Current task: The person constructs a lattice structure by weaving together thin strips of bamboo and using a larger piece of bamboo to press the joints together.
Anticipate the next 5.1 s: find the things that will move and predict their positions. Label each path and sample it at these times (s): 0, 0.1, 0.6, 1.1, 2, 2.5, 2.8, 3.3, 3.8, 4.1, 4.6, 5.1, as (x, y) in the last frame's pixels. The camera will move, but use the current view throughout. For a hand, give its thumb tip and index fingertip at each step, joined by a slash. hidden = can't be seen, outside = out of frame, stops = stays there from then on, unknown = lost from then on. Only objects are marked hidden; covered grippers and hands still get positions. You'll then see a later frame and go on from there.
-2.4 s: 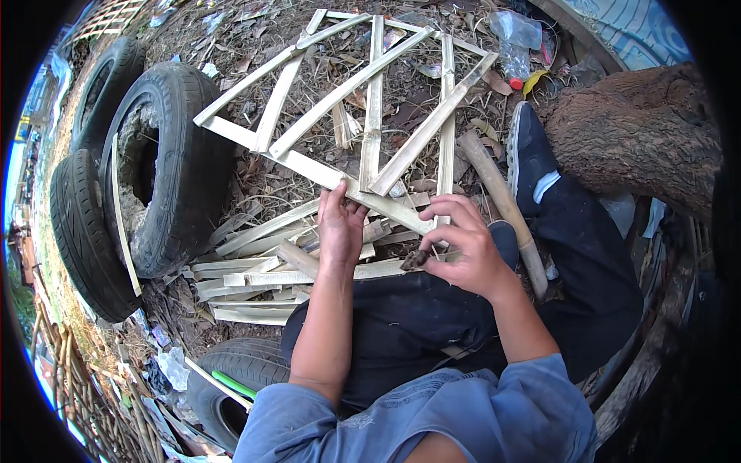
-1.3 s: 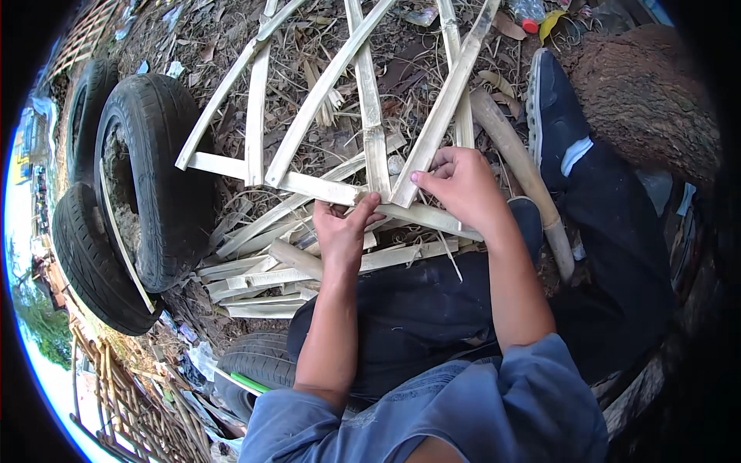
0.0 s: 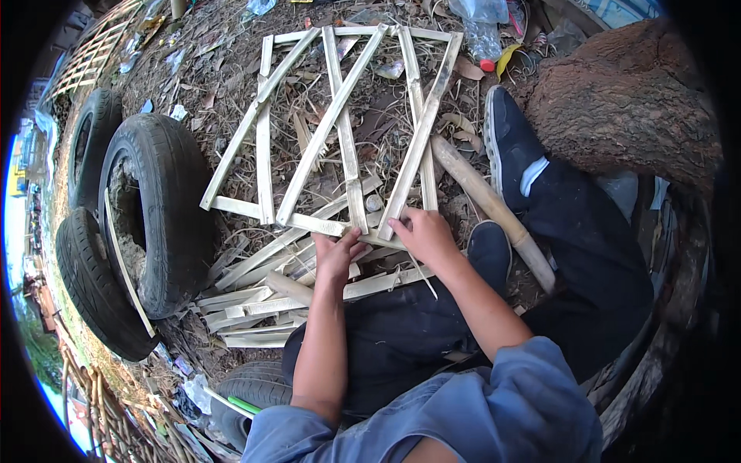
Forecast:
thin bamboo sliver: (425, 278) (425, 278) (425, 278) (425, 278) (425, 278) (425, 278) (425, 278) (425, 278) (412, 263) (404, 270) (404, 265) (384, 104)
left hand: (357, 230)/(332, 219) (352, 227)/(328, 216) (346, 224)/(320, 214) (352, 228)/(317, 218) (353, 225)/(307, 220) (350, 227)/(305, 222) (343, 218)/(306, 212) (336, 219)/(313, 208) (329, 226)/(319, 218) (326, 223)/(313, 214) (319, 224)/(306, 216) (328, 214)/(324, 215)
right hand: (394, 218)/(405, 222) (409, 210)/(415, 217) (429, 235)/(426, 240) (427, 239)/(426, 242) (397, 238)/(388, 223) (441, 256)/(438, 244) (447, 250)/(445, 239) (449, 253)/(447, 244) (424, 262)/(432, 257) (419, 276)/(424, 274) (462, 304)/(459, 300) (455, 176)/(455, 147)

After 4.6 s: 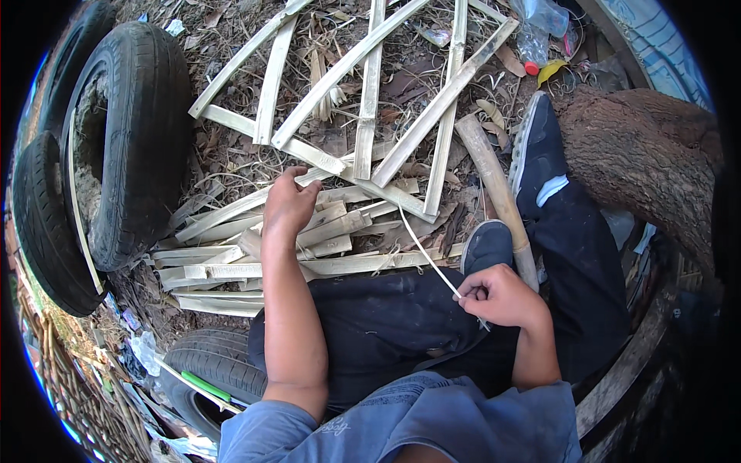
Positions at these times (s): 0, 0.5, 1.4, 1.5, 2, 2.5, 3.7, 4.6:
bamboo lattice frame: (361, 83) (361, 83) (361, 83) (361, 83) (361, 83) (361, 83) (366, 67) (361, 71)
thin bamboo sliver: (427, 255) (486, 72) hidden hidden hidden hidden hidden hidden
left hand: (315, 183)/(300, 170) (329, 173)/(320, 173) (347, 180)/(326, 175) (348, 179)/(326, 174) (343, 176)/(321, 169) (344, 177)/(322, 163) (347, 186)/(353, 152) (353, 187)/(350, 152)
right hand: (464, 304)/(459, 297) (494, 170)/(502, 141) (370, 100)/(372, 105) (369, 101)/(373, 106) (368, 103)/(370, 99) (382, 111)/(388, 106) (377, 172)/(375, 167) (372, 171)/(370, 166)

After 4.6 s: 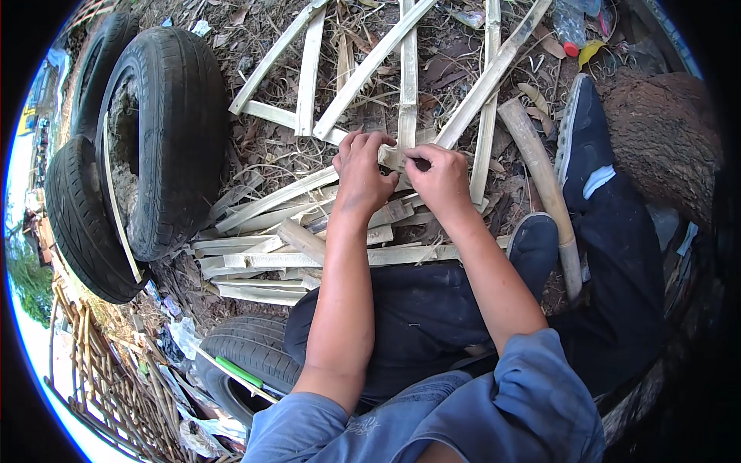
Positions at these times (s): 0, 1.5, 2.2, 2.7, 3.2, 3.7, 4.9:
bamboo lattice frame: (394, 58) (395, 61) (407, 60) (412, 64) (413, 67) (411, 60) (410, 49)
thick bamboo pole: (551, 191) (551, 191) (551, 191) (551, 191) (545, 191) (537, 183) (509, 198)
left hand: (392, 177)/(388, 141) (397, 166)/(393, 158) (405, 166)/(403, 137) (424, 165)/(421, 158) stops
right hand: (411, 160)/(409, 154) (407, 171)/(400, 160) (437, 165)/(432, 154) (439, 171)/(432, 156) (552, 241)/(561, 221) (558, 256)/(570, 236) (505, 294)/(516, 272)

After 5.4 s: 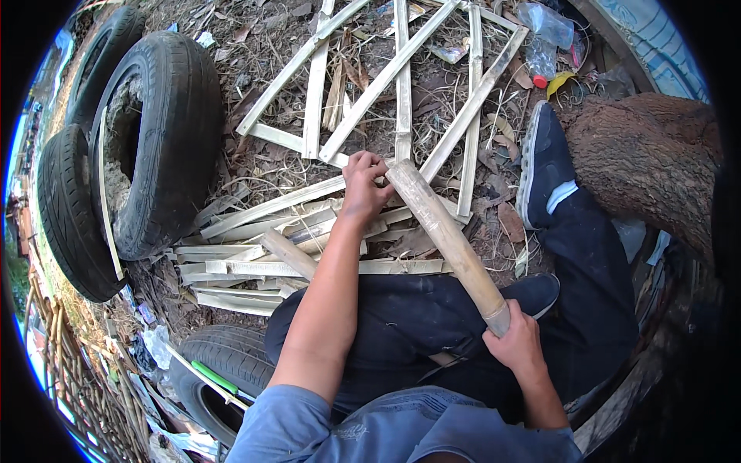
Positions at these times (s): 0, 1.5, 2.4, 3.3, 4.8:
bamboo lattice frame: (391, 83) (392, 90) (383, 102) (389, 100) (391, 100)
thick bamboo pole: (452, 245) (455, 244) (465, 235) stops

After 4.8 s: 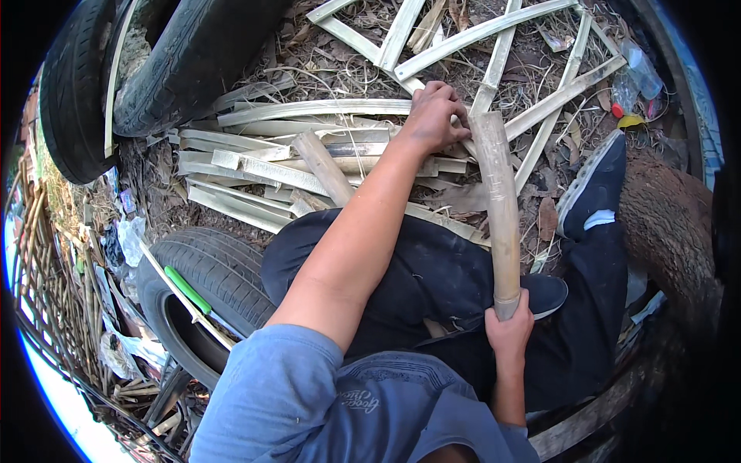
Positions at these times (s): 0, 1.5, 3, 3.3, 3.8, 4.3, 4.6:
bamboo lattice frame: (480, 52) (475, 52) (492, 38) (490, 44) (498, 43) stops
thick bamboo pole: (501, 214) (500, 211) (529, 161) (545, 151) (536, 153) (514, 182) (510, 185)
left hand: (462, 130)/(463, 118) (453, 141)/(466, 106) (463, 139)/(487, 110) (458, 141)/(480, 116) (471, 139)/(497, 112) (471, 143)/(489, 96) (467, 142)/(490, 94)
right hand: (497, 306)/(512, 291) (495, 302)/(511, 284) (519, 256)/(539, 237) (519, 248)/(533, 230) (509, 241)/(526, 229) (498, 259)/(516, 246) (496, 262)/(511, 249)

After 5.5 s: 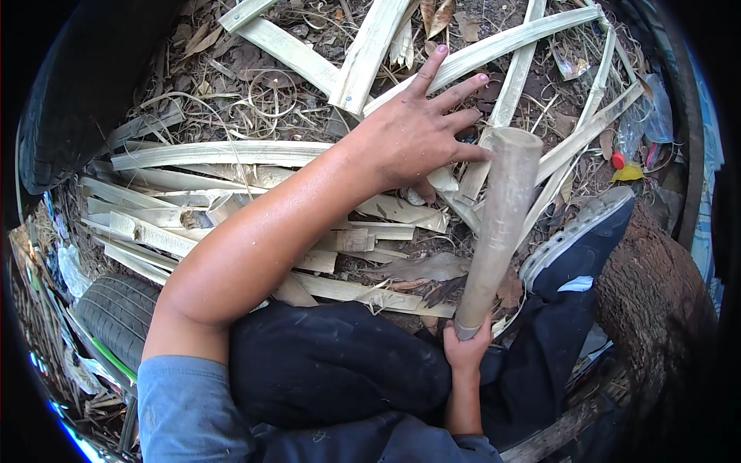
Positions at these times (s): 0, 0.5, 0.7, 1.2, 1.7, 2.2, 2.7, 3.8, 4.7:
bamboo lattice frame: (475, 72) (481, 70) (485, 70) (486, 73) (489, 65) (488, 65) (486, 70) (479, 76) (479, 86)
thick bamboo pole: (498, 231) (502, 222) (481, 223) (607, 256) (496, 288) (507, 291) (481, 281) (502, 279) (484, 277)
left hand: (428, 192)/(472, 153) (422, 189)/(479, 151) (420, 188)/(476, 149) (423, 189)/(478, 151) (423, 189)/(477, 149) (423, 186)/(476, 147) (422, 186)/(471, 144) (419, 185)/(470, 146) (443, 188)/(447, 182)
right hand: (451, 320)/(469, 308) (453, 317)/(472, 304) (452, 318)/(470, 304) (480, 341)/(498, 332) (454, 381)/(474, 371) (453, 373)/(471, 363) (451, 371)/(471, 357) stops

